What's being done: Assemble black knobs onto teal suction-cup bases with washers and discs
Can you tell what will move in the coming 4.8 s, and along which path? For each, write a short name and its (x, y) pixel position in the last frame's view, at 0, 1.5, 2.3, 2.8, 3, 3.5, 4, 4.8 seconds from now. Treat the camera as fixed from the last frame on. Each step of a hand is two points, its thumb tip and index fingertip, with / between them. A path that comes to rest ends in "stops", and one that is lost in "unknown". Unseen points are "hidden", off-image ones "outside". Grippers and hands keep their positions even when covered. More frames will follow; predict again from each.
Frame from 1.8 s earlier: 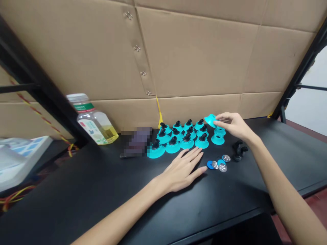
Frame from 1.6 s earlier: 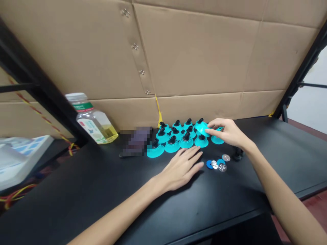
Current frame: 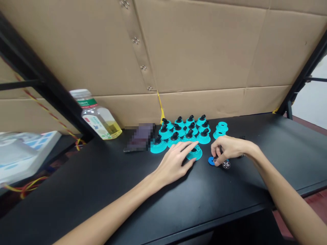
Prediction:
perforated silver metal disc: (217, 160) (193, 148) (193, 149) (195, 149) (195, 149) (195, 149) (195, 149) hidden
blue washer: (212, 161) (212, 161) (212, 161) (212, 161) (212, 161) (206, 151) (201, 141) (198, 149)
left hand: (195, 158)/(200, 143) (188, 148)/(195, 149) (195, 159)/(196, 144) (194, 158)/(196, 143) (195, 159)/(196, 149) (196, 158)/(197, 151) (196, 158)/(198, 144) (196, 156)/(197, 148)
right hand: (216, 166)/(217, 160) (195, 151)/(194, 149) (193, 150)/(194, 151) (200, 141)/(197, 142) (205, 147)/(204, 146) (205, 146)/(205, 150) (201, 138)/(203, 142) (204, 137)/(205, 140)

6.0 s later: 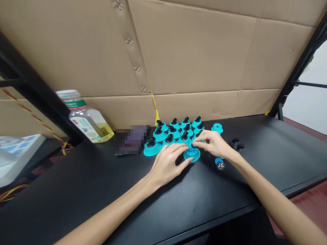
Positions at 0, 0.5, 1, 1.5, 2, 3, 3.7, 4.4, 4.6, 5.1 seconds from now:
black knob: (235, 142) (235, 142) (235, 142) (235, 142) (235, 142) (235, 142) (190, 150) (192, 149) stops
left hand: (191, 158)/(190, 149) (190, 156)/(188, 152) (191, 157)/(191, 153) (191, 157)/(192, 154) (191, 157)/(191, 154) (192, 158)/(195, 138) (192, 158)/(188, 134) (193, 159)/(189, 136) stops
right hand: (194, 143)/(192, 145) (191, 146)/(191, 148) (196, 146)/(191, 150) (196, 148)/(191, 149) (196, 145)/(195, 145) (230, 137)/(234, 139) (186, 147)/(190, 151) (195, 153)/(190, 151) stops

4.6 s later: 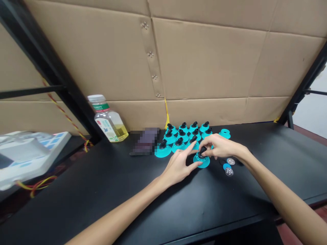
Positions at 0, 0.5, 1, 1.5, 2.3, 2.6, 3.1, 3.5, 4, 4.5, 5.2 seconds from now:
black knob: (202, 152) (203, 152) (203, 153) (204, 153) (205, 152) (207, 156) (207, 155) (207, 156) (208, 154) hidden hidden
left hand: (201, 162)/(198, 140) (201, 163)/(199, 142) (202, 163)/(200, 143) (203, 162)/(200, 143) (208, 165)/(202, 140) stops
right hand: (203, 156)/(200, 155) (202, 155)/(200, 154) (202, 155)/(203, 152) (201, 152)/(201, 150) (200, 152)/(206, 153) (204, 149)/(207, 150) (202, 150)/(206, 151) (203, 147)/(216, 152) (207, 151)/(205, 148) (198, 153)/(207, 153) (201, 153)/(206, 153)

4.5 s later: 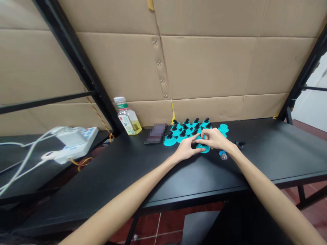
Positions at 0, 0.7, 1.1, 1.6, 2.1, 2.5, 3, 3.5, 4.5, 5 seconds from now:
black knob: hidden hidden hidden hidden hidden (199, 140) (202, 143) (203, 144) stops
right hand: (196, 141)/(204, 141) (198, 141)/(203, 141) (201, 140)/(201, 141) (198, 140)/(203, 143) (197, 140)/(200, 143) (197, 141)/(197, 144) (200, 143)/(205, 144) (199, 143)/(211, 144) (209, 147)/(205, 145) (203, 149)/(204, 147)

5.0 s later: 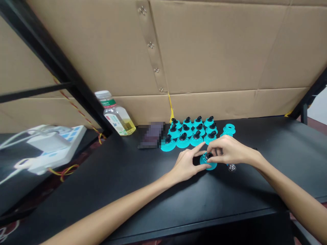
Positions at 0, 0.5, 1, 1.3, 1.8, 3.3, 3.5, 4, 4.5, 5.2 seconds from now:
black knob: (209, 156) (209, 153) (209, 157) (209, 156) (209, 156) (210, 156) (210, 154) (212, 154) (214, 154) (214, 151)
left hand: (211, 167)/(207, 141) (212, 166)/(209, 144) (212, 168)/(206, 142) (211, 167)/(205, 141) (210, 166)/(205, 141) (212, 168)/(209, 148) (211, 166)/(208, 144) (214, 168)/(212, 150) (216, 163)/(209, 138) (215, 162)/(209, 137)
right hand: (209, 161)/(210, 158) (206, 152)/(207, 152) (202, 145)/(213, 155) (208, 148)/(213, 153) (207, 149)/(219, 153) (206, 161)/(207, 158) (203, 157)/(211, 156) (204, 148)/(210, 151) (210, 151)/(223, 154) (211, 149)/(219, 153)

